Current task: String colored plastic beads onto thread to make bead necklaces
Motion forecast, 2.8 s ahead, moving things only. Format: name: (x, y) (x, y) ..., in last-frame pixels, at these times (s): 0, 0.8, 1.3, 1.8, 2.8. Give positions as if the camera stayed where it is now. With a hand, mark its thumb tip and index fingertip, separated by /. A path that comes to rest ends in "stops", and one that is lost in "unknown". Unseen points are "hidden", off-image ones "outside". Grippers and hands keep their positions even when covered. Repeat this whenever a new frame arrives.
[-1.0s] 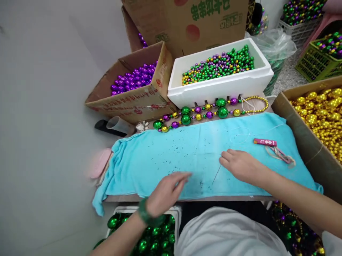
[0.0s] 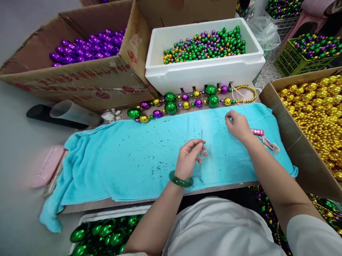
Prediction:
thin beading needle: (201, 140) (207, 140) (207, 143) (208, 145) (210, 148)
white thread: (253, 121) (250, 125) (251, 165) stops
left hand: (203, 144)/(204, 143) (209, 144)/(210, 143) (209, 149)/(210, 146) (208, 151)/(209, 147) (209, 153)/(214, 148)
right hand: (227, 118)/(224, 118) (217, 132)/(218, 134) (212, 141)/(213, 142) (211, 144)/(213, 145) (215, 140)/(214, 141)

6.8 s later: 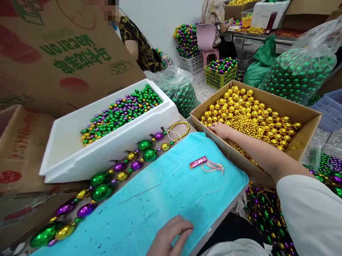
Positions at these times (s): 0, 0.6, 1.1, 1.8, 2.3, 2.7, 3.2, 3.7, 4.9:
handful of large gold beads: hidden hidden (211, 125) (194, 121) (94, 237) (102, 239) (102, 235) stops
left hand: (189, 225)/(193, 228) (206, 115)/(208, 114) (211, 124)/(212, 118) (187, 119)/(184, 115) (86, 238)/(80, 231) (87, 238)/(84, 225) outside outside unknown
right hand: (211, 135)/(208, 129) (210, 127)/(211, 122) (213, 135)/(209, 129) (189, 120)/(188, 119) (89, 237)/(99, 226) (96, 227)/(103, 212) (106, 214)/(109, 207) outside outside

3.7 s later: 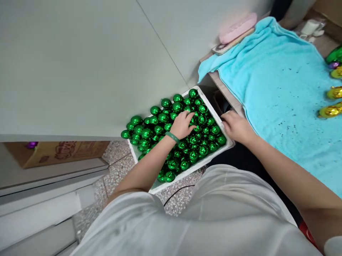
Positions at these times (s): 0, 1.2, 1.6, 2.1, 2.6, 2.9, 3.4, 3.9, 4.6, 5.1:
pair of large green beads: hidden (184, 138) (183, 123) (317, 63) (329, 69) stops
pair of large green beads: hidden (204, 151) (210, 133) (320, 82) (316, 89) stops
single large green bead: hidden hidden hidden hidden hidden hidden (195, 139) (294, 73) (291, 68) (291, 68)
left hand: (197, 126)/(196, 113) (182, 128)/(193, 132) (184, 115)/(190, 113) (320, 69)/(312, 58) (317, 42)/(305, 36) (218, 102)/(216, 100) (196, 147)/(198, 141) (294, 84)/(303, 65) outside outside
right hand: (225, 123)/(222, 119) (202, 159)/(202, 150) (208, 135)/(208, 123) (316, 81)/(336, 74) outside outside (324, 110)/(331, 98) outside (326, 139)/(327, 134) unknown

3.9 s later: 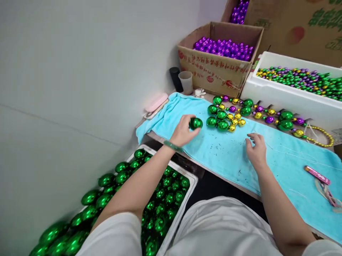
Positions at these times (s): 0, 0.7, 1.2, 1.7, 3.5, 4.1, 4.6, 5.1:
single large green bead: (196, 124) (200, 116) stops
three purple beads: hidden hidden hidden (217, 65) (237, 136) stops
two purple beads: hidden hidden hidden hidden hidden (221, 46) (241, 113) (241, 128)
left hand: (198, 129)/(197, 119) (209, 42)/(207, 41) (223, 62)/(219, 57) (226, 65)/(224, 61) unknown
right hand: (247, 139)/(247, 135) (242, 146)/(241, 142) unknown

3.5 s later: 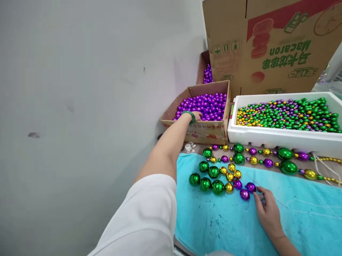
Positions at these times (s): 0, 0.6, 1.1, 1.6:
two purple beads: hidden (197, 115) (234, 180) (241, 193)
right hand: (255, 195)/(256, 189) (255, 195)/(254, 191) (262, 196)/(258, 189) (263, 199)/(258, 191)

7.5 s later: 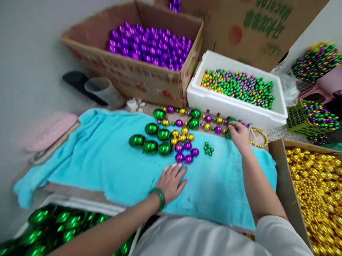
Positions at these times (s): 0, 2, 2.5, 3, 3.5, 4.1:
handful of small gold beads: hidden (224, 80) (213, 83) (205, 85) (216, 79) (221, 134)
right hand: (229, 126)/(227, 124) (222, 77)/(219, 77) (211, 86)/(213, 86) (206, 93)/(202, 90) (210, 71)/(207, 73) (214, 134)/(214, 131)

